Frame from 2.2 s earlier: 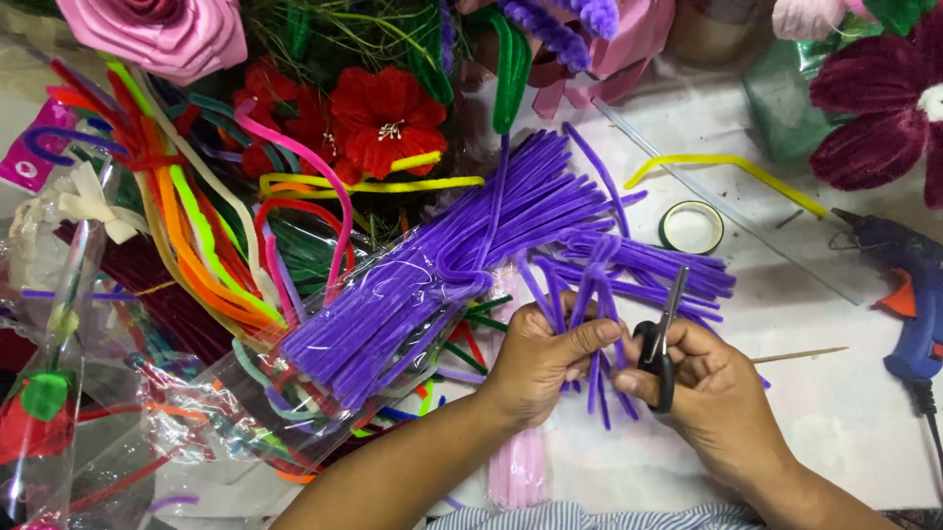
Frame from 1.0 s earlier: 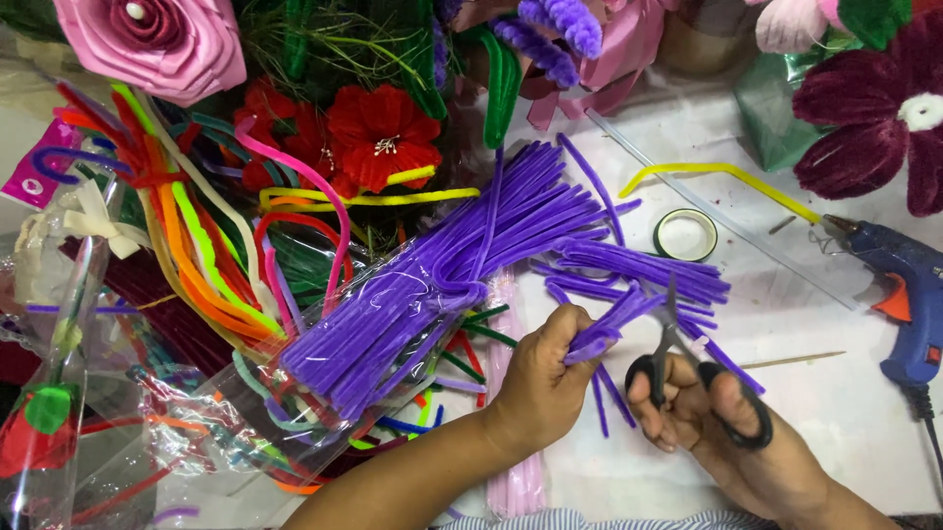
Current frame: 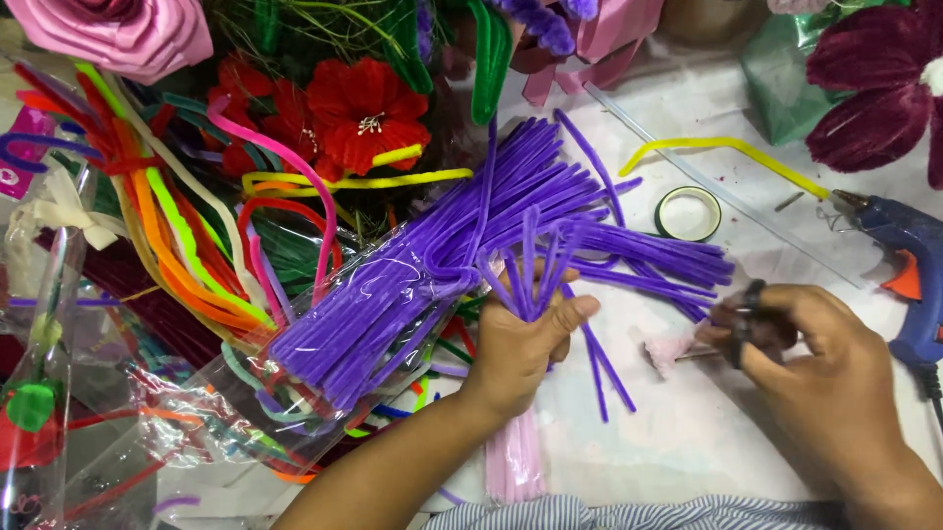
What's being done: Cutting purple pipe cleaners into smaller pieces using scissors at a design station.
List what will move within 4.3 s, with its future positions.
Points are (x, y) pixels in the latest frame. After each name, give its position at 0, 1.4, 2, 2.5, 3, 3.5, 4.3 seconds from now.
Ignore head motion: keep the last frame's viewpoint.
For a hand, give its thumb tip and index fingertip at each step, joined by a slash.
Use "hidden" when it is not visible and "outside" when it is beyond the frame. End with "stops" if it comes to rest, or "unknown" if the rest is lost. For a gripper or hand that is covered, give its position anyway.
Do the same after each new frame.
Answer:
black-handled scissors: (741, 321) (675, 342) (609, 374) (660, 321) (699, 303) (702, 355) (661, 345)
bunch of short purple pipe cleaners: (529, 294) (539, 304) (544, 297) (578, 292) (612, 325) (522, 286) (524, 285)
folded purple pipe cleaner: (601, 361) (601, 361) (601, 361) (601, 361) (601, 361) (601, 361) (595, 325)
folded purple pipe cleaner: (644, 284) (606, 303) (604, 306) (618, 281) (652, 295) hidden hidden
left hand: (587, 301)/(564, 281) (607, 323)/(594, 299) (595, 314)/(592, 297) (594, 321)/(589, 290) (581, 339)/(610, 300) (579, 299)/(556, 283) (578, 295)/(565, 281)
right hand: (720, 340)/(733, 306) (631, 389)/(654, 350) (584, 415)/(599, 391) (723, 365)/(624, 388) (768, 331)/(656, 379) (674, 381)/(687, 347) (620, 359)/(645, 347)

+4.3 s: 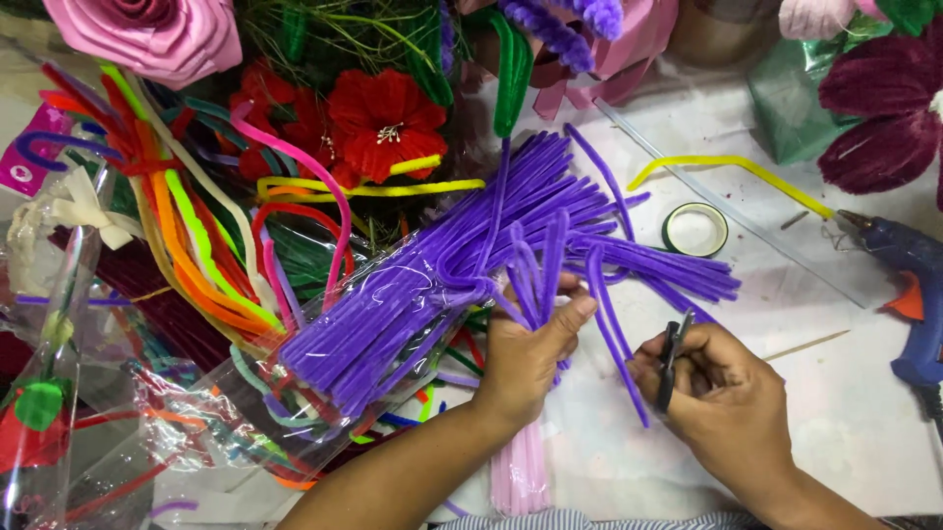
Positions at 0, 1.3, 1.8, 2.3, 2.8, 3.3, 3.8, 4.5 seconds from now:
black-handled scissors: (670, 358) (669, 336) (683, 315) (684, 316) (783, 338) (724, 320) (713, 342) (679, 339)
bunch of short purple pipe cleaners: (536, 294) (578, 308) (610, 320) (613, 317) (571, 305) (551, 298) (563, 309) (574, 313)
folded purple pipe cleaner: (616, 336) (618, 302) hidden hidden hidden hidden hidden hidden
folded purple pipe cleaner: (679, 300) (679, 300) (679, 300) (679, 300) (679, 300) (676, 304) (640, 340) (609, 320)
left hand: (591, 306)/(577, 292) (611, 322)/(595, 317) (627, 340)/(603, 343) (625, 339)/(604, 340) (611, 321)/(603, 292) (589, 299)/(597, 301) (623, 338)/(614, 308) (625, 335)/(602, 345)
right hand: (629, 370)/(655, 359) (737, 369)/(647, 412) (758, 328)/(669, 394) (751, 340)/(675, 404) (747, 363)/(767, 330) (735, 356)/(747, 320) (649, 376)/(673, 346) (726, 392)/(655, 402)

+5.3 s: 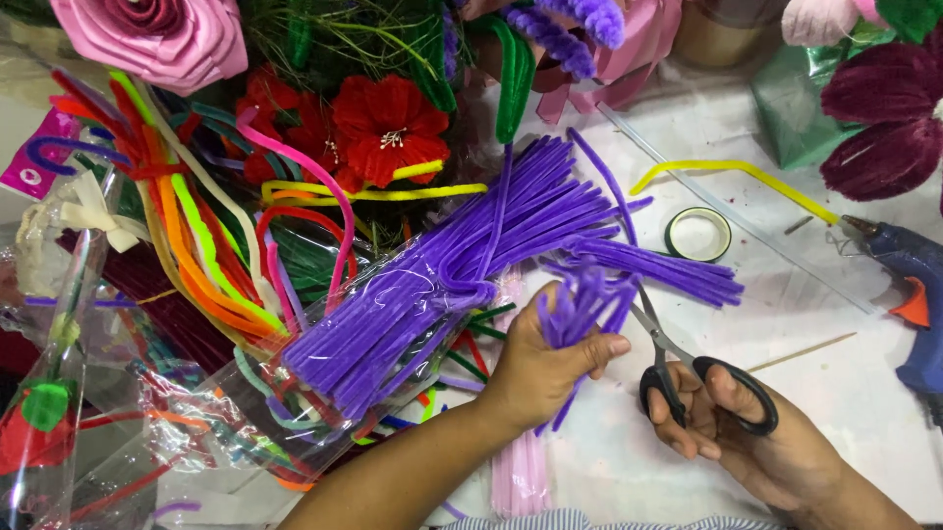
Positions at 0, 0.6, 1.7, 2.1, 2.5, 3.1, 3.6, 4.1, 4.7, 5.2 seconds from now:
black-handled scissors: (662, 342) (678, 329) (694, 283) (731, 305) (690, 343) (715, 328) (657, 365) (685, 346) (870, 309) (722, 318)
bunch of short purple pipe cleaners: (579, 319) (607, 335) (539, 300) (537, 299) (540, 302) (544, 305) (548, 314) (561, 313) (577, 320) (566, 308)
small bundle of folded purple pipe cleaners: (659, 271) (659, 271) (633, 264) (640, 276) (619, 315) (636, 311) (607, 314) (615, 325) hidden hidden
left hand: (626, 341)/(592, 341) (632, 361)/(594, 347) (587, 309)/(576, 290) (593, 309)/(579, 289) (597, 312)/(589, 306) (603, 318)/(590, 322) (605, 322)/(603, 328) (610, 326)/(614, 329) (613, 342)/(602, 349) (600, 314)/(596, 334)
right hand: (716, 372)/(650, 420) (753, 351)/(685, 417) (713, 315)/(716, 271) (693, 334)/(708, 316) (658, 386)/(666, 347) (663, 377)/(675, 343) (620, 395)/(639, 366) (643, 368)/(662, 339) (789, 318)/(833, 300) (733, 363)/(742, 316)

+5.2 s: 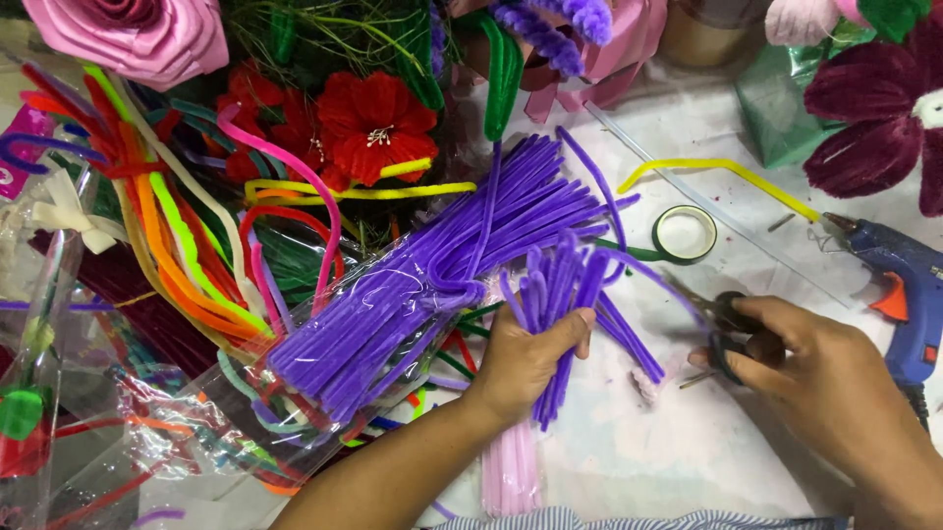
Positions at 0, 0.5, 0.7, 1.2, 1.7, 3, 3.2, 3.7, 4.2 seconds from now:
black-handled scissors: (710, 315) (719, 282) (740, 307) (690, 296) (681, 260) (677, 224) (694, 218) (670, 236) (704, 217)
bunch of short purple pipe cleaners: (557, 306) (557, 304) (575, 313) (596, 334) (578, 308) (571, 276) stops
left hand: (590, 312)/(586, 333) (592, 312)/(591, 331) (612, 337)/(609, 335) (631, 364)/(626, 352) (620, 329)/(619, 317) (616, 287)/(606, 276) (611, 282)/(606, 279) (623, 295)/(617, 287) (615, 287)/(612, 289)
right hand: (721, 359)/(729, 313) (740, 332)/(751, 281) (723, 341)/(742, 298) (645, 329)/(672, 285) (640, 296)/(661, 261) (633, 262)/(664, 228) (642, 257)/(674, 223) (629, 275)/(660, 233) (661, 267)/(677, 246)

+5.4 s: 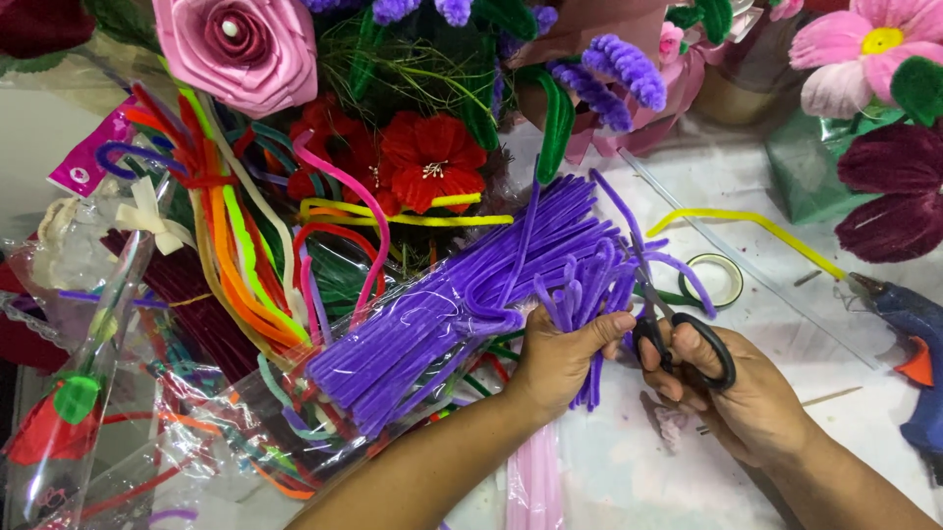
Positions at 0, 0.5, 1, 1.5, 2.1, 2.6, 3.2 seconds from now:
black-handled scissors: (653, 302) (654, 313) (657, 312) (654, 317) (759, 340) (716, 297) (756, 296)
bunch of short purple pipe cleaners: (586, 299) (591, 300) (574, 292) (575, 293) (574, 296) (607, 329) (598, 318)
left hand: (630, 315)/(620, 318) (629, 314)/(614, 326) (618, 305)/(595, 324) (624, 313)/(605, 311) (619, 317)/(601, 331) (648, 384)/(638, 363) (650, 361)/(648, 327)
right hand: (680, 328)/(645, 364) (701, 357)/(636, 381) (700, 349)/(641, 382) (698, 340)/(648, 388) (711, 363)/(728, 333) (680, 303)/(693, 283) (669, 330)/(687, 306)

